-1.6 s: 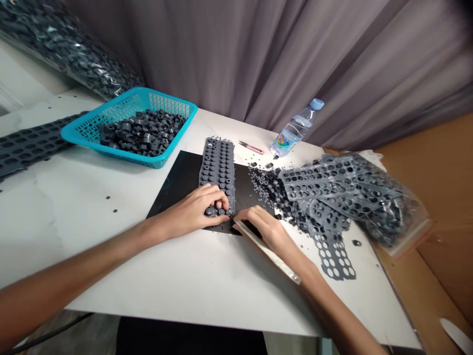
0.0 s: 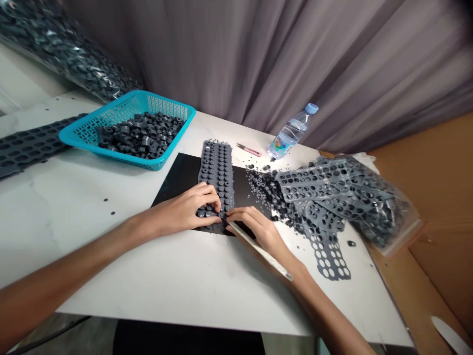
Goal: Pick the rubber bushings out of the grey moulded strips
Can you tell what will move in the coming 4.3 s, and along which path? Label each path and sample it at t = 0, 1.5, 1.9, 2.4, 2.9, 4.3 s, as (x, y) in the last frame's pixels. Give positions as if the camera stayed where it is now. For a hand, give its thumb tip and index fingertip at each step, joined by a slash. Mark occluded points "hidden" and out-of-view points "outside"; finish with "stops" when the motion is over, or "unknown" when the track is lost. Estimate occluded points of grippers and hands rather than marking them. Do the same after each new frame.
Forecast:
long white picking tool: (259, 249) (260, 255) (257, 255) (245, 250) (267, 242) (276, 230)
right hand: (230, 227)/(228, 224) (230, 229)/(229, 225) (228, 225)/(227, 218) (240, 212)/(239, 200) (243, 214)/(242, 207) (263, 203)/(262, 193)

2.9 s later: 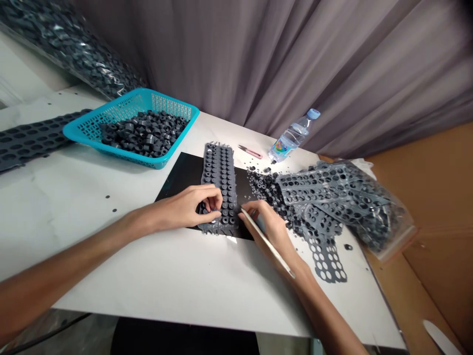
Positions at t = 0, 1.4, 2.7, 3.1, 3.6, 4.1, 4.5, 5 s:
long white picking tool: (268, 243) (277, 231) (259, 241) (271, 238) (260, 243) (249, 247) (270, 239) (263, 246)
left hand: (221, 215)/(218, 213) (223, 216)/(224, 210) (223, 216)/(231, 211) (221, 211)/(224, 208) (223, 210)/(223, 209) (222, 211)/(223, 208) (222, 211)/(225, 209) (227, 212)/(229, 211)
right hand: (245, 215)/(244, 208) (264, 204)/(263, 194) (252, 208)/(251, 198) (249, 211)/(248, 204) (231, 222)/(230, 217) (238, 209)/(236, 200) (244, 217)/(243, 209) (238, 221)/(235, 215)

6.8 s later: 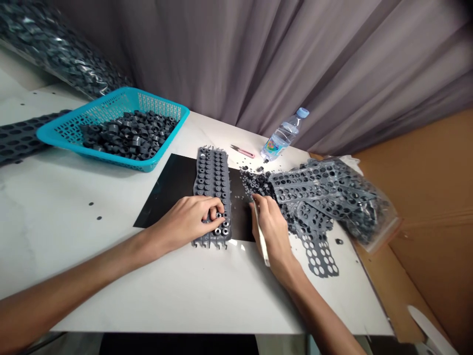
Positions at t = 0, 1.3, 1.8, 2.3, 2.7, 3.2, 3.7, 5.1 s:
grey moulded strip of rubber bushings: (212, 190) (213, 195) (214, 184) (215, 194) (215, 195) (215, 195) (215, 195) (216, 199)
long white picking tool: (261, 233) (243, 254) (245, 252) (248, 249) (250, 247) (253, 246) (246, 236) (265, 234)
left hand: (221, 218)/(220, 215) (216, 213)/(216, 211) (220, 206)/(219, 208) (216, 213)/(218, 210) (217, 214)/(216, 211) (217, 214)/(217, 211) (217, 214)/(216, 211) (220, 218)/(225, 213)
right hand: (253, 206)/(250, 193) (223, 218)/(222, 210) unknown

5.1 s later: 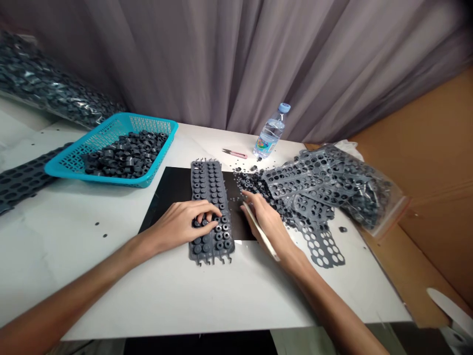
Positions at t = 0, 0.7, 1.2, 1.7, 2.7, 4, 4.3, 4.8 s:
grey moulded strip of rubber bushings: (210, 204) (210, 205) (210, 208) (210, 212) (210, 212) (210, 215) (209, 219) (210, 220)
long white picking tool: (261, 232) (253, 242) (260, 229) (256, 245) (257, 232) (249, 229) (255, 237) (250, 241)
right hand: (244, 207)/(241, 195) (227, 221)/(225, 214) (247, 204)/(245, 193) (223, 232)/(224, 228) (244, 205)/(244, 195) (239, 203)/(239, 196) (230, 216)/(229, 208) (220, 226)/(223, 223)

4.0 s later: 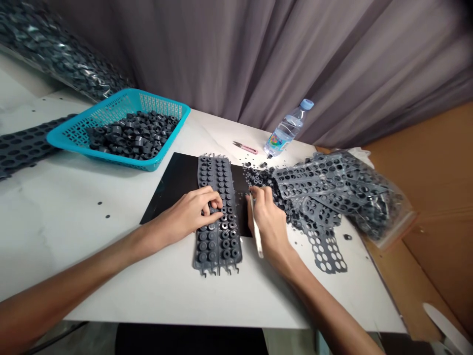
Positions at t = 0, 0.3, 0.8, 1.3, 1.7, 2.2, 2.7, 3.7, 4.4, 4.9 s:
grey moulded strip of rubber bushings: (217, 207) (217, 211) (216, 212) (216, 211) (216, 212) (216, 212) (216, 214) (216, 218) stops
long white picking tool: (256, 226) (264, 235) (259, 239) (243, 242) (271, 231) (264, 239) (262, 230) (256, 245) (262, 236) (258, 237)
left hand: (220, 212)/(219, 210) (222, 211)/(220, 214) (220, 208)/(220, 207) (222, 209)/(220, 206) (219, 206)/(221, 203) (225, 211)/(227, 204) (225, 214)/(226, 208) (225, 210)/(227, 204) (220, 209)/(224, 205) (219, 208)/(221, 207)
right hand: (248, 198)/(248, 191) (239, 211)/(238, 202) (229, 219)/(230, 216) (234, 206)/(233, 197) (248, 210)/(247, 198) (237, 217)/(236, 212) (254, 202)/(253, 192) (235, 211)/(233, 203) (234, 219)/(232, 214) (229, 218)/(230, 214)

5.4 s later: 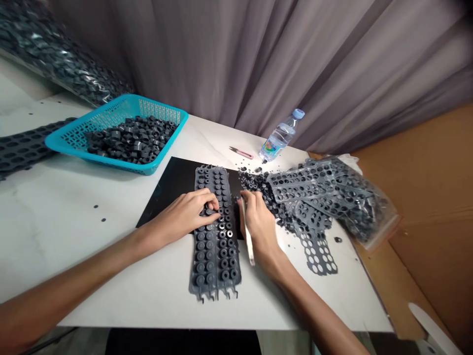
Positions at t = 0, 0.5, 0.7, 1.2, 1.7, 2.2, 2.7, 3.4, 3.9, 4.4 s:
long white picking tool: (248, 232) (257, 239) (254, 238) (246, 245) (266, 230) (259, 239) (260, 228) (256, 233) (256, 226) (255, 229)
left hand: (218, 213)/(217, 212) (214, 211)/(215, 212) (217, 212)/(217, 212) (218, 212)/(218, 209) (217, 210)/(219, 208) (224, 213)/(222, 209) (224, 214)/(224, 208) (223, 210)/(225, 204) (224, 210)/(226, 204) (218, 208)/(218, 207)
right hand: (240, 204)/(240, 195) (229, 221)/(228, 218) (228, 221)/(227, 219) (224, 215)/(223, 208) (245, 210)/(243, 201) (234, 220)/(233, 214) (251, 203)/(249, 195) (233, 213)/(232, 209) (247, 201)/(245, 193) (226, 215)/(227, 212)

